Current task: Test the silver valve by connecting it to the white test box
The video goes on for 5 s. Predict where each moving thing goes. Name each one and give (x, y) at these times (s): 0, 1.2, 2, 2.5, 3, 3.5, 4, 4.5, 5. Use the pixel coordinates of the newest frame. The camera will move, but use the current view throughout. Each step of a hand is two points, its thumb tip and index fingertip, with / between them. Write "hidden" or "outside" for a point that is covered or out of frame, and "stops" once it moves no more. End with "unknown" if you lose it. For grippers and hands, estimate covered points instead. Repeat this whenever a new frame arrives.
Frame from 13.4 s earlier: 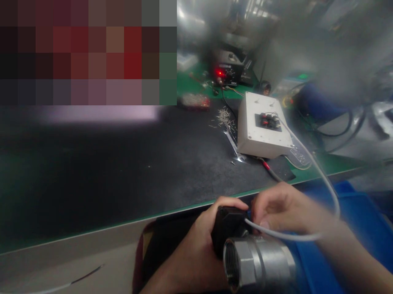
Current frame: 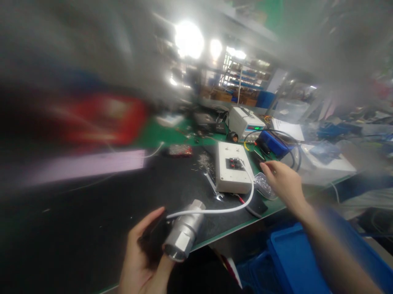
silver valve with black actuator and white cable: (179, 233) (189, 202) (190, 205) (191, 209) stops
left hand: (177, 230)/(159, 210) (200, 215)/(188, 182) (199, 220)/(189, 184) (197, 222)/(187, 185) (198, 218)/(186, 185) (199, 220)/(186, 186) stops
right hand: (260, 168)/(263, 170) (242, 205)/(240, 204) (224, 145)/(227, 146) (225, 148)/(228, 147) stops

